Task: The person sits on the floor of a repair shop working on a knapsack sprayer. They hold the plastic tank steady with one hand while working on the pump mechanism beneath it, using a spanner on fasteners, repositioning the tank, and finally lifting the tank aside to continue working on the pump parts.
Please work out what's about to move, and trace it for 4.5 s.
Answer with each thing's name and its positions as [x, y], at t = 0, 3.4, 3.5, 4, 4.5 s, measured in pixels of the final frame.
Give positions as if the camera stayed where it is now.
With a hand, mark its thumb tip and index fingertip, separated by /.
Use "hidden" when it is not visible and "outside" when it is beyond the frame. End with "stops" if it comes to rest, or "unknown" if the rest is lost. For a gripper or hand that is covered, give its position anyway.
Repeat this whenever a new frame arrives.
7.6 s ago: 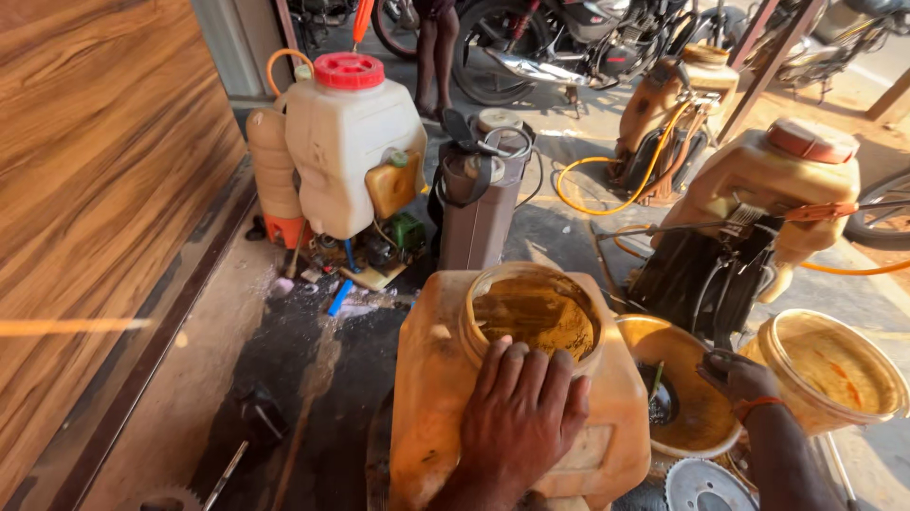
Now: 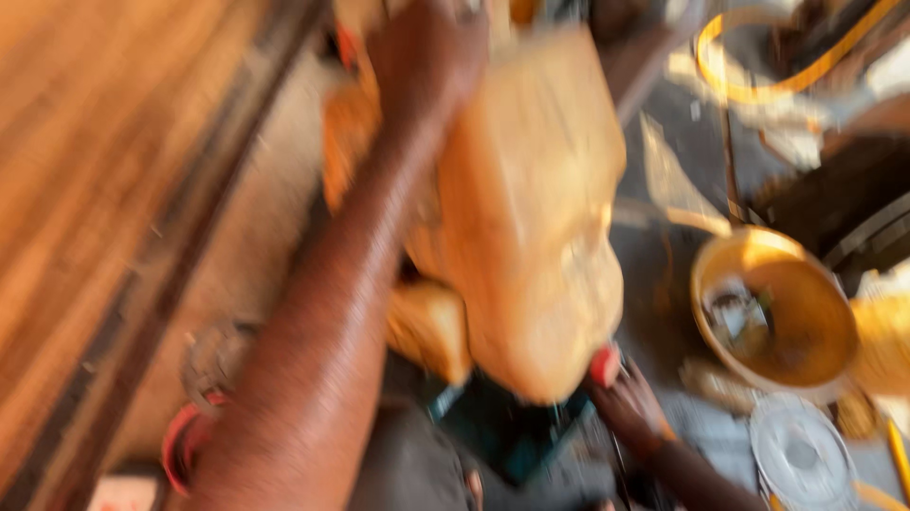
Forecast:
yellow knapsack sprayer with teal base: [505, 241] [617, 310] [618, 321] [608, 319] [607, 328]
right hand: [595, 392]/[574, 370] [562, 478]/[558, 465] [560, 497]/[557, 482] [709, 476]/[681, 459] [601, 443]/[600, 425]

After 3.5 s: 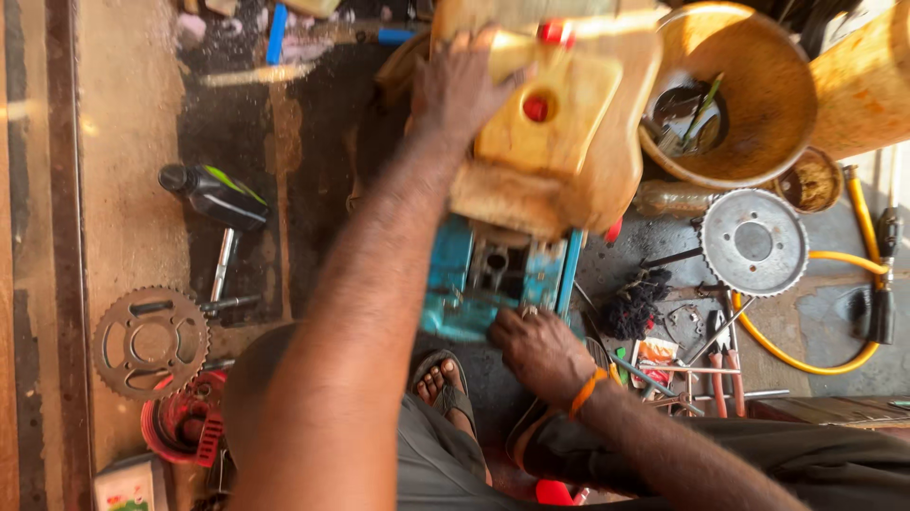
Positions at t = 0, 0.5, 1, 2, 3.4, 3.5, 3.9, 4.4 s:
left hand: [534, 65]/[487, 17] [508, 137]/[458, 88] [500, 139]/[457, 91] [501, 133]/[460, 87] [496, 143]/[458, 94] [497, 140]/[458, 91] [496, 135]/[457, 89] [496, 144]/[456, 100]
right hand: [510, 353]/[505, 340] [643, 292]/[620, 283] [559, 288]/[555, 272] [547, 295]/[540, 283] [555, 309]/[539, 274] [550, 303]/[535, 272] [552, 302]/[540, 285] [539, 299]/[529, 292]

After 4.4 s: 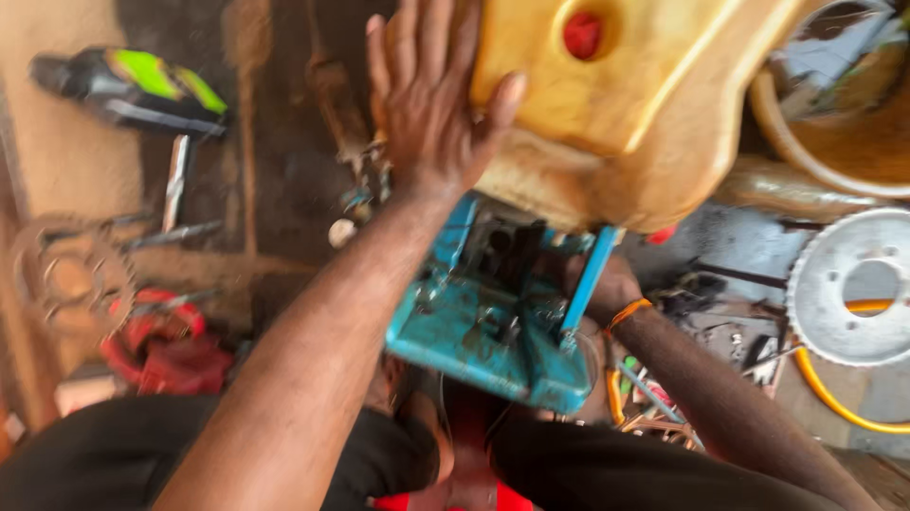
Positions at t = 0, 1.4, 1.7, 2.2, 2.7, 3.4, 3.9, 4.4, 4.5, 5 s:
left hand: [519, 83]/outside [494, 91]/outside [499, 94]/outside [497, 94]/outside [491, 91]/outside [500, 90]/outside [498, 93]/outside stops
right hand: [550, 276]/[542, 262] [575, 283]/[559, 257] [572, 287]/[561, 259] [591, 291]/[594, 266] [574, 275]/[587, 258] [588, 254]/[595, 240] [566, 275]/[570, 258] [585, 256]/[580, 253] [572, 274]/[571, 265] [590, 254]/[594, 248]

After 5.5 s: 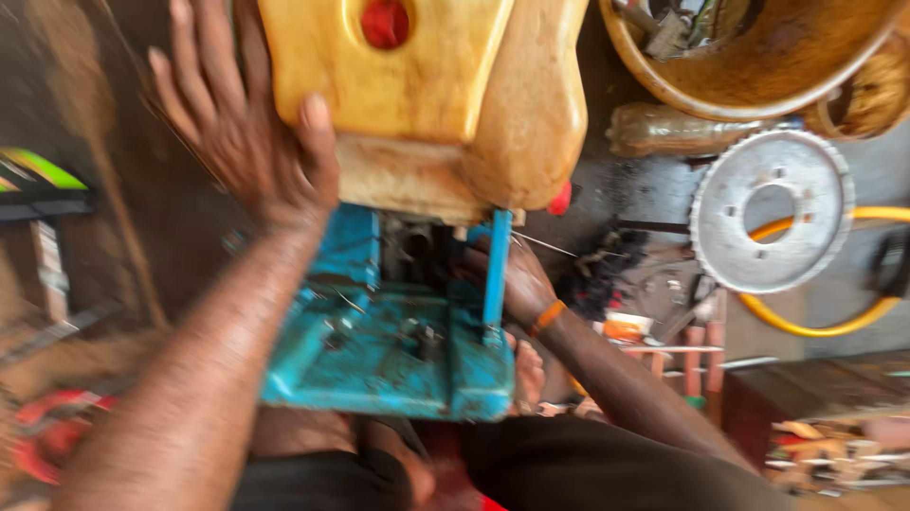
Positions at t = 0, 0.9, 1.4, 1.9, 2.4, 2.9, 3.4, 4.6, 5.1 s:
left hand: [321, 96]/[247, 2] [335, 96]/outside [339, 98]/outside stops
right hand: [477, 288]/[471, 274] [424, 242]/[404, 224] [425, 249]/[403, 226] [418, 248]/[400, 226] [402, 236]/[390, 215] [394, 231]/[386, 205] [412, 288]/[407, 291] [394, 298]/[376, 295] [391, 299]/[374, 292]

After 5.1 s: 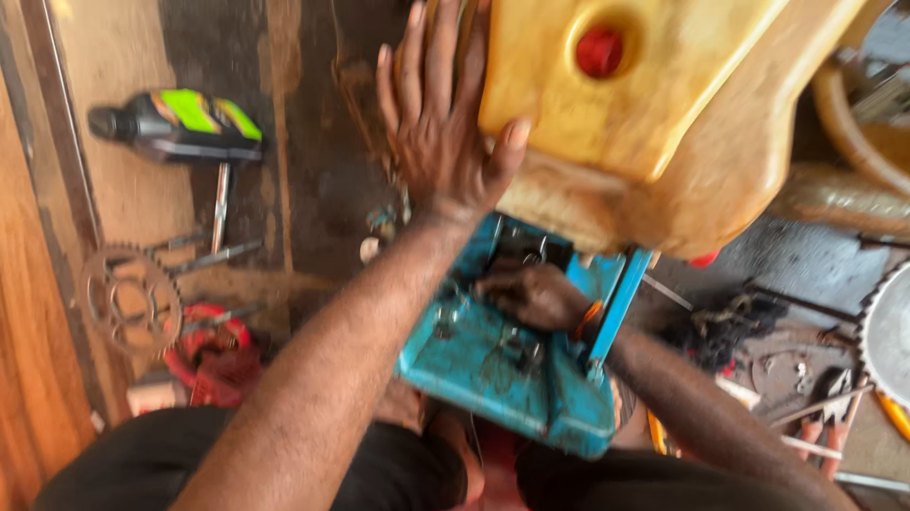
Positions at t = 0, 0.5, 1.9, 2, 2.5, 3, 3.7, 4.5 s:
yellow knapsack sprayer with teal base: [583, 170] [586, 170] [593, 123] [603, 121] [630, 143] [630, 144] [598, 159] [594, 156]
left hand: [532, 116]/[478, 10] [533, 123]/[481, 9] [479, 157]/[406, 102] [482, 149]/[410, 94] [481, 171]/[419, 115] stops
right hand: [492, 302]/[477, 291] [557, 321]/[545, 318] [548, 226]/[530, 203] [532, 223]/[505, 195] [527, 251]/[522, 213] [544, 256]/[530, 200] [545, 251]/[529, 213] [566, 246]/[566, 227]

